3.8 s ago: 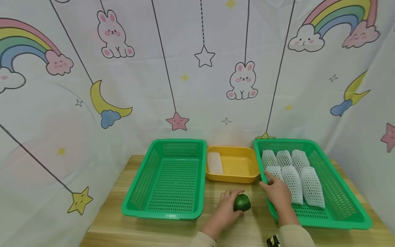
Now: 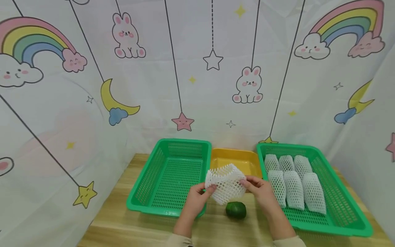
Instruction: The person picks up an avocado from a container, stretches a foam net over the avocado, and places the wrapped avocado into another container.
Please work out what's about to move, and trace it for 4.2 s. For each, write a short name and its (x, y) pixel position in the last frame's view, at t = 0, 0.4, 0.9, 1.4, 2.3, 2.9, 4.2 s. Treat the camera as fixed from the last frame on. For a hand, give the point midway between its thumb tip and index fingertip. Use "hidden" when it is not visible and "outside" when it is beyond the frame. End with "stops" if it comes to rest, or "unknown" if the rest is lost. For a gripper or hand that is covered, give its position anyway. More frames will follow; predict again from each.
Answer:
green avocado: (236, 210) (236, 210) (235, 209) (232, 151) (221, 163) (218, 170) (221, 181)
white foam net sleeve: (225, 184) (220, 176) (215, 176) (216, 177) (217, 180) (217, 180) (221, 180)
right hand: (235, 178) (234, 180) (233, 206) (234, 153) (219, 160) (214, 168) (221, 171)

